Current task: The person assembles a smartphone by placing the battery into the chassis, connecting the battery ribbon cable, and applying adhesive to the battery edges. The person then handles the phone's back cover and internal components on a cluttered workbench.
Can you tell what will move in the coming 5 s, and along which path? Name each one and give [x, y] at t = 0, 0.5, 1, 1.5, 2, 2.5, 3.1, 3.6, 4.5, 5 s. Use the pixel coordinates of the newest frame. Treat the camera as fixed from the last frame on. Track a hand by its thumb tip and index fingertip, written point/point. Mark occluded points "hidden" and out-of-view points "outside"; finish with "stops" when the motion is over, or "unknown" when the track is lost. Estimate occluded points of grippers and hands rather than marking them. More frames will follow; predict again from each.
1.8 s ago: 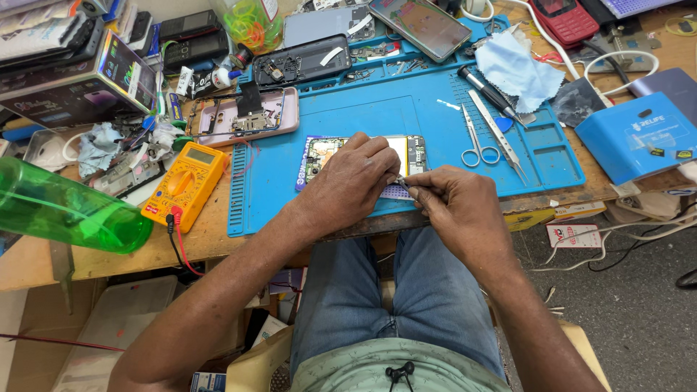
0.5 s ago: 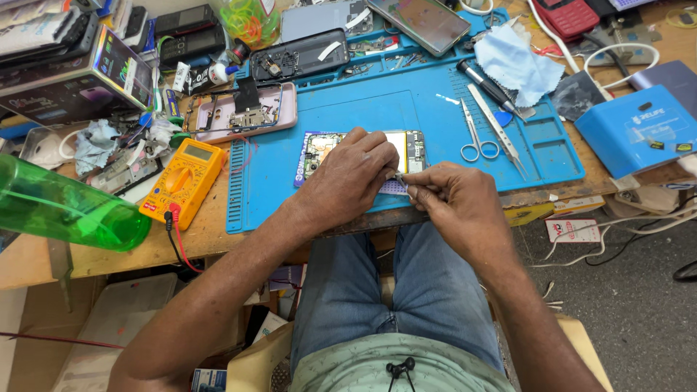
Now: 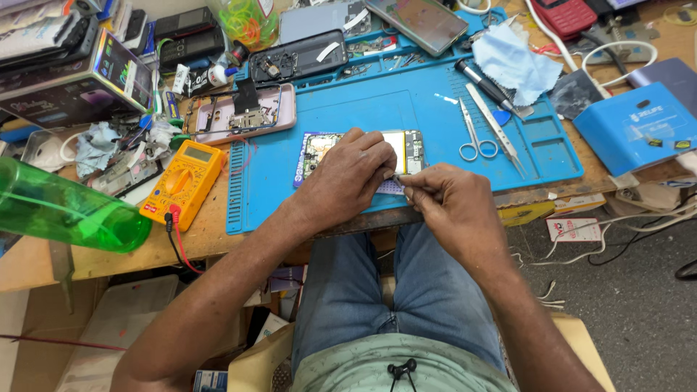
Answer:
small metal blade: [399, 180] [395, 185] [394, 184] [393, 181] [393, 182] [394, 182] [392, 184] [393, 183] [387, 188] [429, 174]
left hand: [389, 172]/[385, 169] [382, 169]/[385, 165] [383, 173]/[377, 170] [375, 173]/[377, 171] [376, 173]/[378, 170] [378, 173]/[379, 171] [378, 172]/[379, 170] [376, 172]/[377, 168] [380, 168]/[375, 165] [334, 165]/[339, 154]
right hand: [410, 192]/[402, 176] [406, 194]/[401, 180] [404, 195]/[399, 180] [403, 194]/[399, 180] [403, 193]/[398, 180] [404, 193]/[399, 181] [400, 191]/[396, 180] [399, 192]/[394, 179] [395, 193]/[391, 181] [432, 184]/[430, 167]

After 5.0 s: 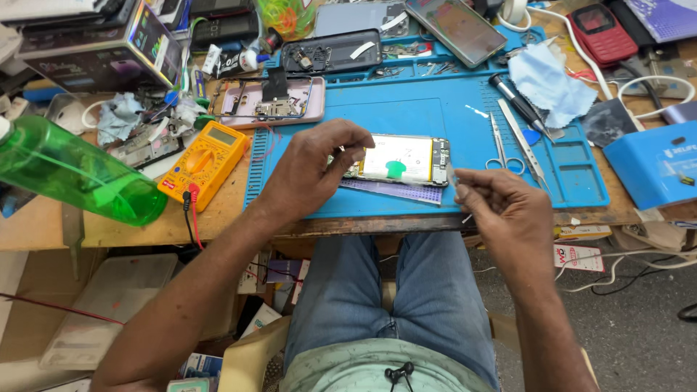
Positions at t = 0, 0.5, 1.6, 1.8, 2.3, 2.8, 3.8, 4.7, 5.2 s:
small metal blade: [454, 182] [434, 193] [391, 183] [392, 183] [388, 182] [385, 183] [373, 184] [376, 185] [370, 182]
left hand: [364, 161]/[369, 150] [371, 179]/[379, 173] [374, 173]/[378, 171] [373, 173]/[378, 171] [376, 174]/[378, 170] [374, 172]/[377, 170] [375, 170]/[378, 165] [375, 170]/[377, 164] [370, 170]/[373, 163]
right hand: [457, 192]/[456, 175] [443, 209]/[441, 184] [406, 195]/[401, 183] [405, 193]/[400, 182] [397, 192]/[391, 180] [393, 194]/[386, 182] [381, 195]/[375, 181] stops

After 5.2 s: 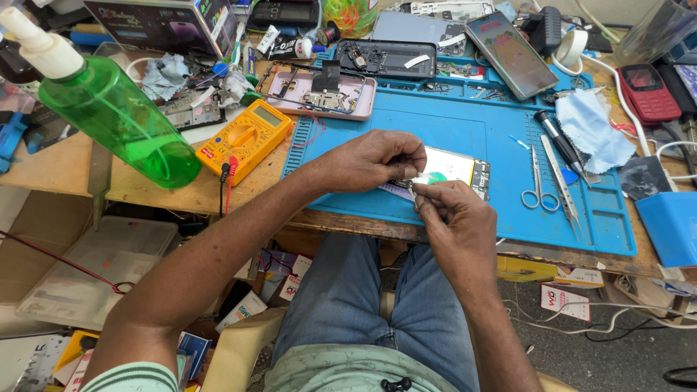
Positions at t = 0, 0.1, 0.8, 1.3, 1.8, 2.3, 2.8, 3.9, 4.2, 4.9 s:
open smartphone chassis with battery: [432, 167] [432, 167] [427, 165] [422, 154] [421, 152] [424, 151] [418, 154] [424, 158] [423, 147] [377, 138]
purple patterned card: [399, 191] [399, 191] [399, 191] [399, 191] [419, 193] [420, 191] [411, 193] [415, 191] [412, 180] [401, 176]
small metal blade: [413, 188] [413, 189] [518, 182] hidden hidden hidden hidden hidden [513, 143] [513, 143]
clear plastic strip: [419, 180] [419, 179] [377, 117] [347, 135] [346, 138] stops
left hand: [415, 177]/[418, 170] [415, 176]/[417, 171] [344, 146]/[379, 120] [383, 191]/[402, 156] [401, 184]/[411, 146] [399, 176]/[415, 144] [398, 191]/[414, 138] [406, 183]/[415, 137] [393, 190]/[410, 157] [366, 183]/[373, 141]
right hand: [418, 201]/[415, 186] [418, 201]/[414, 186] [534, 191]/[524, 168] [447, 201]/[446, 169] [455, 153]/[454, 136] [457, 166]/[455, 141] [452, 179]/[451, 143] [477, 204]/[470, 166] [434, 227]/[432, 183] [447, 173]/[440, 141]

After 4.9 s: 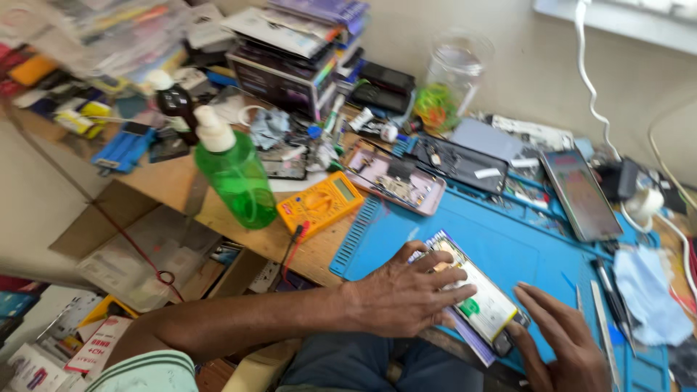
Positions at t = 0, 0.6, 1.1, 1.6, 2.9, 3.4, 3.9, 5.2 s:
open smartphone chassis with battery: [475, 295] [514, 327] [514, 327] [514, 327] [514, 327] [512, 328] [500, 321] [507, 326]
glue tube: [375, 126] [430, 136] [454, 135] outside outside outside [553, 367] outside
blue glue cap: [402, 138] [456, 146] [458, 246] outside outside [490, 351] [471, 355] [490, 331]
left hand: [444, 318]/[467, 285] [410, 136]/[414, 133] [454, 144]/[468, 120] outside outside [472, 350]/[484, 342] [449, 349]/[477, 350] [470, 334]/[499, 324]
right hand: [520, 336]/[527, 304] [607, 367]/[613, 347] outside/[653, 381] outside outside outside/[616, 389] [535, 367]/[547, 342] outside/[634, 377]

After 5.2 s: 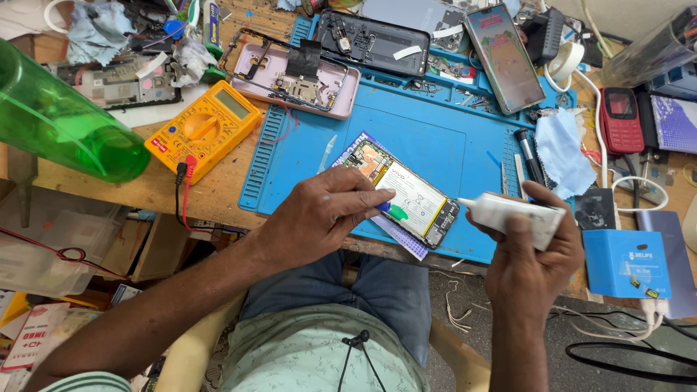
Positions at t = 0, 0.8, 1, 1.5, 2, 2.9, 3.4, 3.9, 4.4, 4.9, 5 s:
glue tube: [514, 218] [521, 240] [521, 240] [556, 245] [541, 244] [520, 238] [522, 238] [479, 211] [440, 179] stops
left hand: [372, 216]/[394, 194] [374, 249]/[388, 232] [375, 247]/[385, 231] [373, 242]/[383, 222] [373, 242]/[373, 229] [410, 158]/[423, 161] [422, 182]/[420, 177] [408, 167]/[421, 167] [406, 168]/[416, 164] stops
right hand: [508, 211]/[516, 189] [532, 243]/[536, 217] [531, 241]/[534, 215] [581, 261]/[566, 233] [561, 255]/[552, 229] [527, 239]/[538, 215] [529, 237]/[538, 214] [470, 208]/[491, 184] [428, 176]/[442, 152] [430, 179]/[441, 158] [431, 180]/[443, 160]

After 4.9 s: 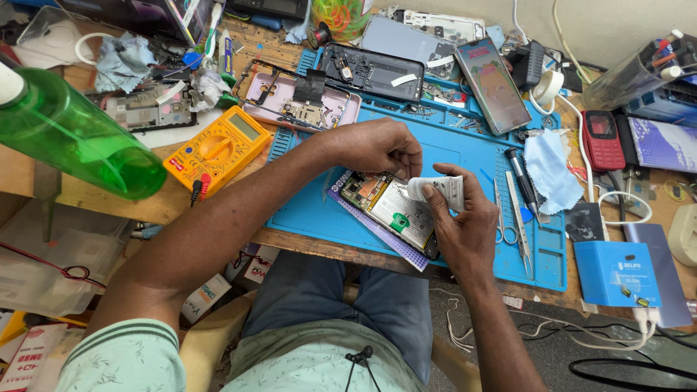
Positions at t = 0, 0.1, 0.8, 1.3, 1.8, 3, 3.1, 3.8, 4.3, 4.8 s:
glue tube: [437, 192] [438, 193] [460, 207] [473, 215] [504, 224] [506, 214] [506, 212] [466, 203] [459, 204] [472, 205]
left hand: [405, 179]/[412, 177] [404, 180]/[412, 177] [404, 179]/[412, 176] [405, 178]/[413, 176] [403, 175]/[415, 181] [417, 249]/[425, 200] [416, 252]/[427, 202] [398, 239]/[429, 194] [377, 228]/[399, 178] [385, 216]/[400, 180]
right hand: [425, 189]/[436, 170] [427, 190]/[437, 171] [447, 204]/[460, 186] [461, 213]/[474, 195] [491, 224]/[510, 203] [530, 214]/[512, 200] [528, 213]/[512, 199] [488, 203]/[470, 191] [472, 202]/[463, 198] [495, 205]/[477, 192]

